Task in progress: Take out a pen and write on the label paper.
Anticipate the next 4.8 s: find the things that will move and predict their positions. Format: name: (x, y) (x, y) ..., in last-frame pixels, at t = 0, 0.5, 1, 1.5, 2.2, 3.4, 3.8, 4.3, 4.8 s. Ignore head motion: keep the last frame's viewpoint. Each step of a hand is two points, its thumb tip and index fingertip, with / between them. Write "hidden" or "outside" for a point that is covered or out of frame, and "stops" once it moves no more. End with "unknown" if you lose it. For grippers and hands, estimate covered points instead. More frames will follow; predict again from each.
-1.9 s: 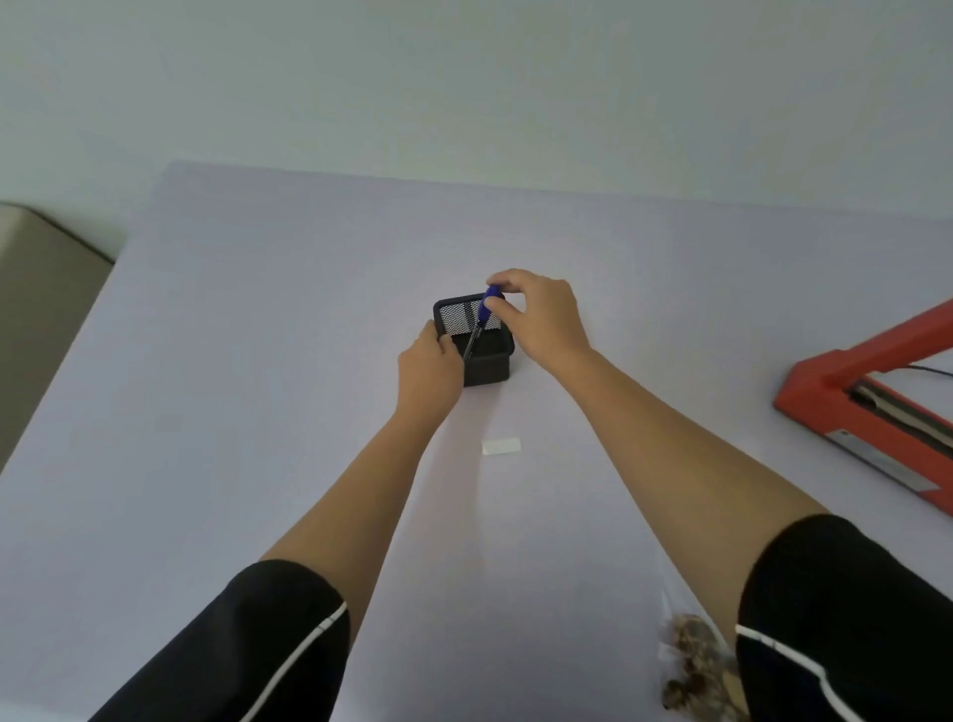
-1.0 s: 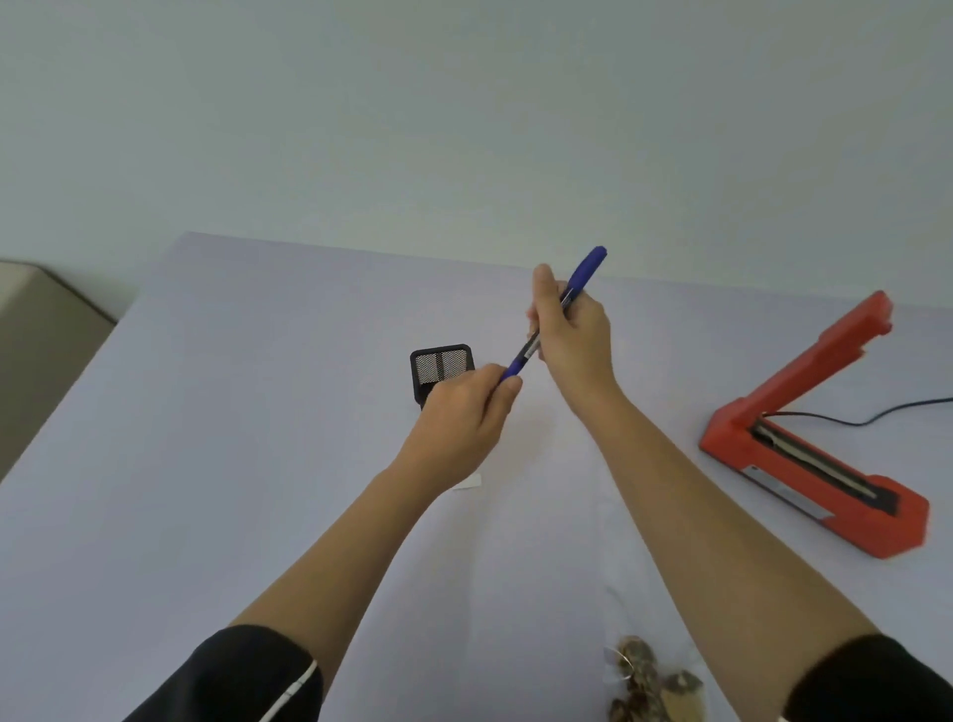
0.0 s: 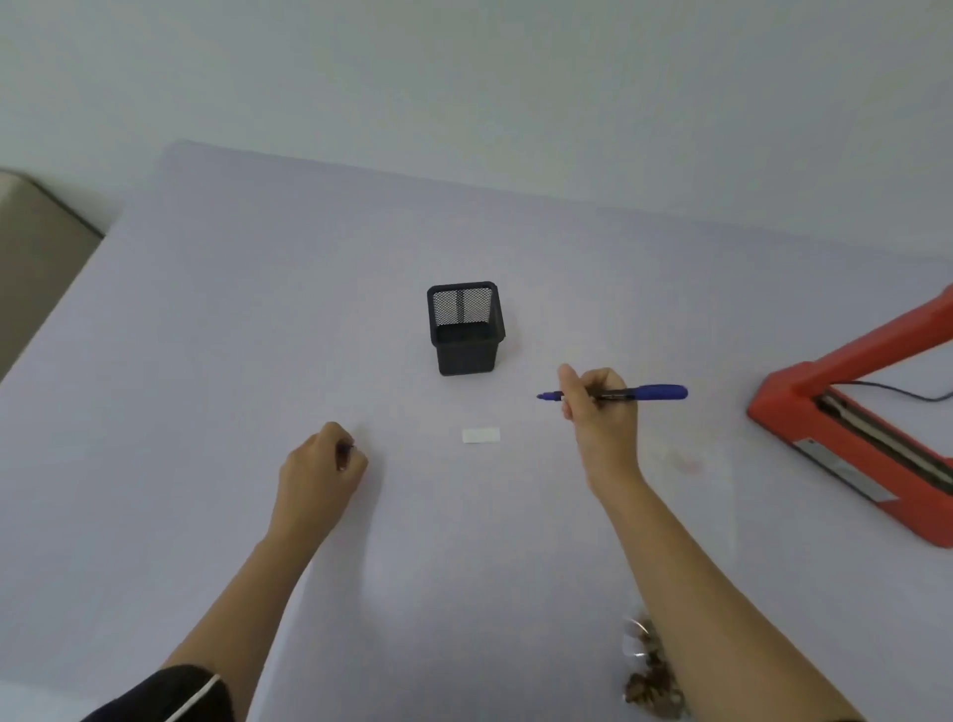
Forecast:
blue marker pen: (614, 395) (552, 435) (551, 431) (537, 435) (526, 452) (526, 440) stops
small blue pen cap: (436, 424) (386, 439) (343, 451) stops
left hand: (349, 455)/(346, 457) (399, 458)/(394, 447) (466, 444)/(466, 424) stops
right hand: (565, 365)/(576, 390) (499, 395)/(509, 425) (511, 396)/(513, 428) (497, 401)/(500, 432) (495, 410)/(492, 431) (493, 409)/(493, 435) stops

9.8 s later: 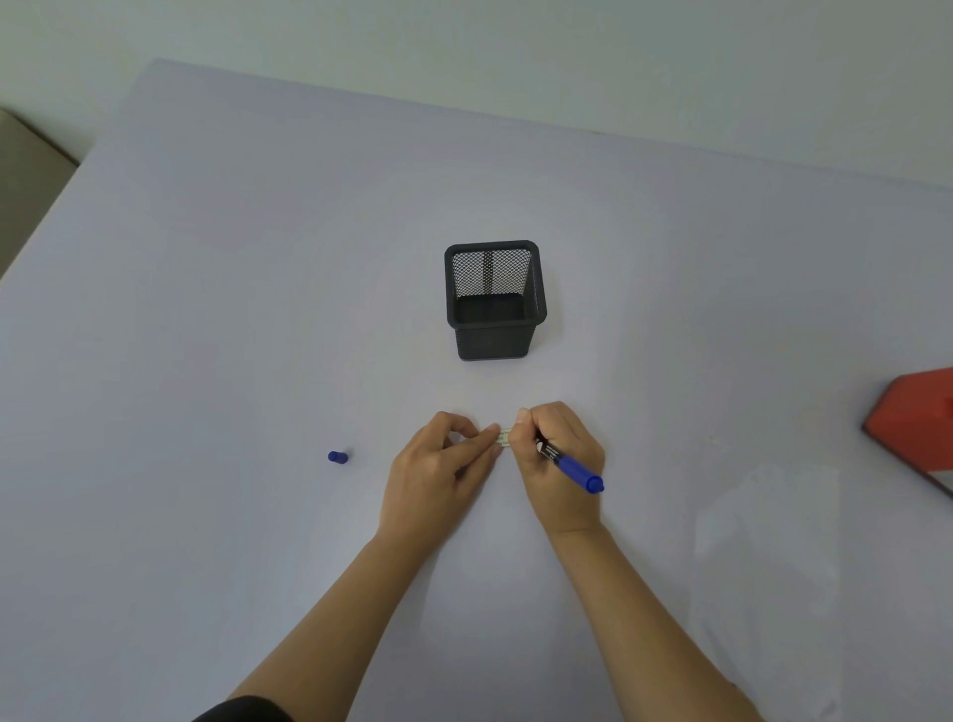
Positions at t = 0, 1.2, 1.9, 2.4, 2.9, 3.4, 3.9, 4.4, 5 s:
blue marker pen: (557, 457) (560, 454) (554, 453) (557, 452) (558, 455) (648, 430) (686, 427) (644, 402) (622, 385)
small blue pen cap: (338, 457) (338, 457) (338, 457) (338, 457) (338, 457) (338, 457) (338, 457) (376, 445) (458, 419)
left hand: (494, 442)/(495, 429) (492, 443)/(494, 427) (491, 441)/(493, 427) (492, 442)/(493, 426) (492, 443)/(493, 427) (490, 440)/(487, 422) (435, 446)/(427, 413) (345, 451)/(366, 448) (440, 417)/(455, 410)
right hand: (528, 410)/(532, 442) (532, 406)/(536, 438) (529, 406)/(537, 444) (533, 405)/(538, 442) (533, 406)/(536, 441) (596, 384)/(581, 422) (659, 399)/(635, 413) (623, 385)/(643, 390) (606, 373)/(648, 373)

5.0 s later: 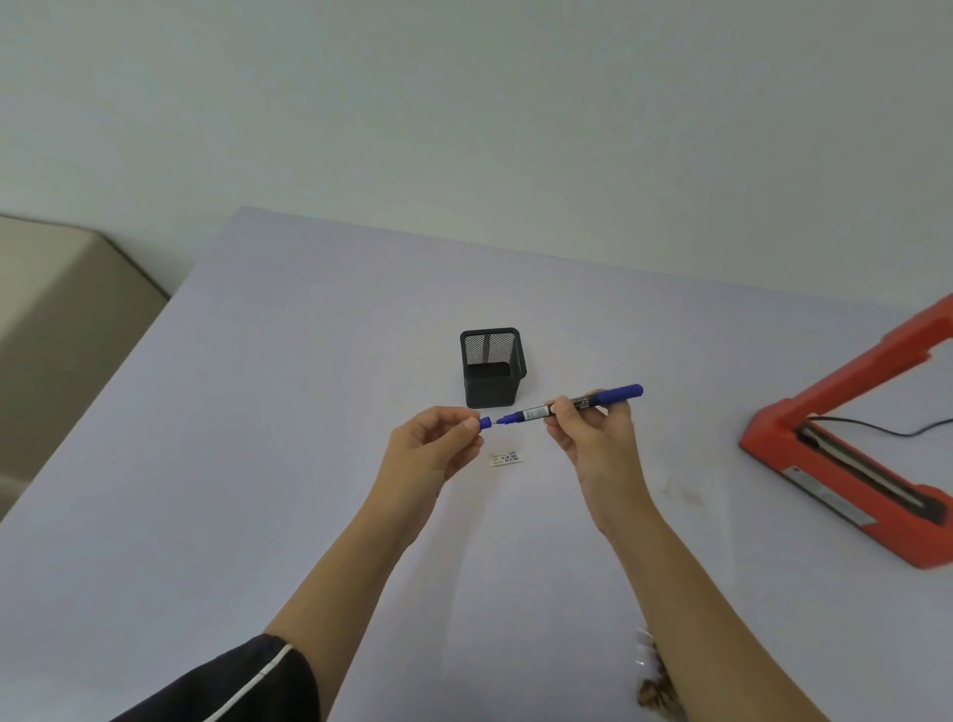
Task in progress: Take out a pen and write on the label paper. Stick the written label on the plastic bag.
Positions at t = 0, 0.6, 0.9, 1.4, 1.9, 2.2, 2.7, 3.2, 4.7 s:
blue marker pen: (569, 405) (561, 389) (563, 380) (497, 353) stops
small blue pen cap: (484, 423) (497, 414) (504, 405) (480, 374) hidden hidden hidden hidden (476, 400)
small white label: (505, 459) (505, 459) (505, 459) (505, 459) (505, 459) (505, 459) (501, 459) (501, 443) (501, 436)
left hand: (473, 423)/(482, 418) (486, 408)/(498, 414) (492, 394)/(502, 398) (462, 368)/(467, 341) (440, 379)/(439, 360) (476, 461)/(473, 447) (486, 461)/(488, 461) (483, 452)/(482, 436) (488, 442)/(489, 445)
right hand: (559, 396)/(579, 394) (544, 386)/(542, 383) (552, 368)/(554, 354) (501, 333)/(501, 325) (541, 352)/(555, 324) (524, 464)/(522, 440) (508, 461)/(508, 458) (504, 443)/(503, 438) (500, 439)/(496, 424)

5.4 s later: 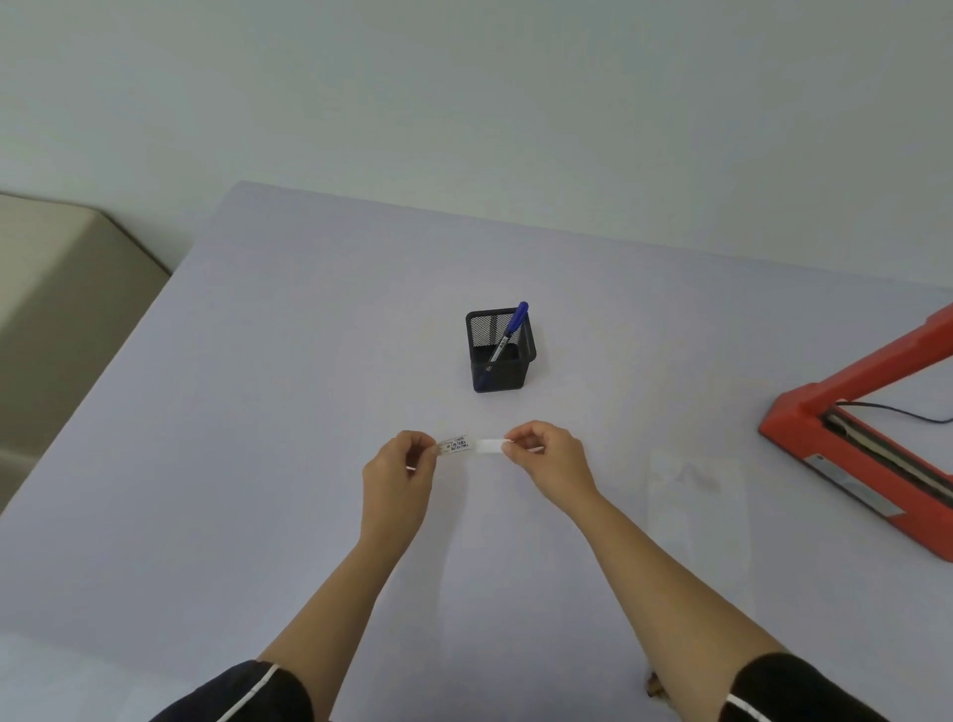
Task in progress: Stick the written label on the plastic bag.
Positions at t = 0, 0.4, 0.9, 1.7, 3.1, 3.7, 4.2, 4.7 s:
small white label: (454, 445) (453, 466) (685, 507) (721, 527) (717, 530) stops
left hand: (426, 449)/(435, 449) (425, 471)/(434, 471) (649, 499)/(655, 503) (683, 518)/(687, 518) (688, 558)/(692, 528) (710, 544)/(703, 503) (696, 542)/(678, 497) (691, 515)/(668, 528)
right hand: (505, 444)/(507, 441) (504, 448)/(512, 433) (731, 529)/(744, 509) (736, 545)/(732, 512) (718, 526)/(722, 510) (719, 527)/(725, 510) (720, 527)/(726, 512) (718, 518)/(725, 509)

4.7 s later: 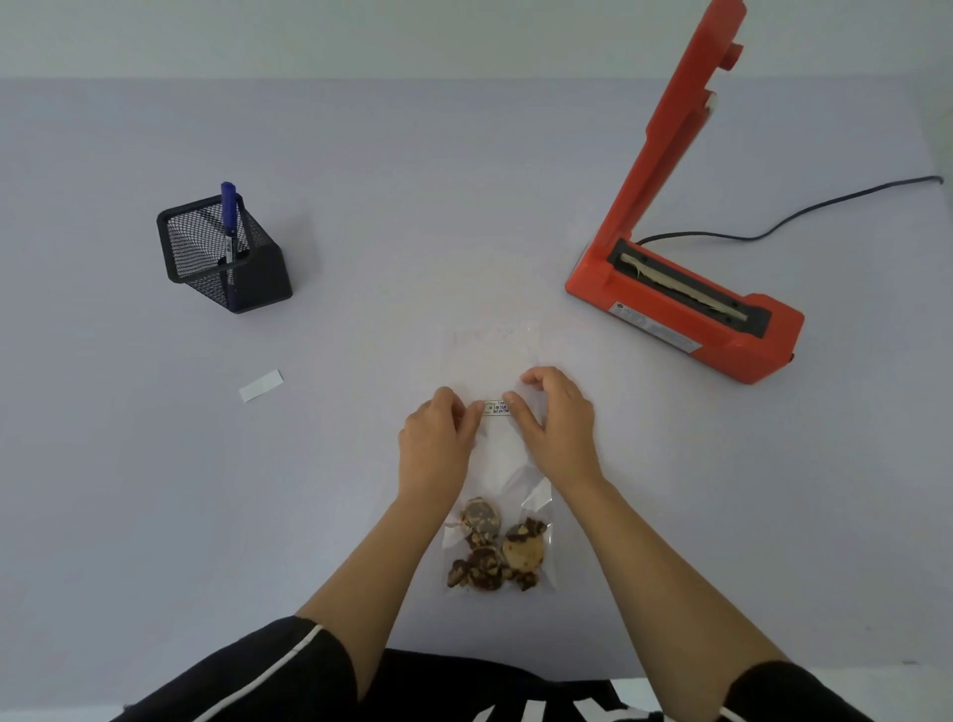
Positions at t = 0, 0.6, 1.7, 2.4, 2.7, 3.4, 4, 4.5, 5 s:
blue marker pen: (231, 240) (231, 240) (231, 240) (231, 240) (231, 240) (231, 240) (231, 240) (307, 77) (335, 51)
small white label: (496, 406) (496, 406) (496, 406) (441, 202) (424, 141) stops
clear plastic bag of dried mushrooms: (499, 459) (499, 459) (497, 454) (443, 265) (425, 193) (428, 186) stops
black mesh pen holder: (225, 253) (225, 253) (225, 253) (225, 253) (225, 253) (225, 253) (229, 243) (297, 92) (321, 59)
left hand: (478, 398)/(459, 416) (476, 388)/(454, 419) (439, 458)/(433, 482) (387, 256)/(391, 271) (383, 190)/(383, 206) (359, 154)/(344, 136) (274, 231)/(182, 185) (331, 82)/(264, 35) (365, 35)/outside
right hand: (508, 394)/(519, 382) (504, 394)/(519, 379) (544, 502)/(574, 475) (449, 302)/(475, 262) (432, 222)/(476, 188) (433, 210)/(474, 189) (349, 320)/(384, 280) (361, 323)/(397, 302) (361, 333)/(390, 290)

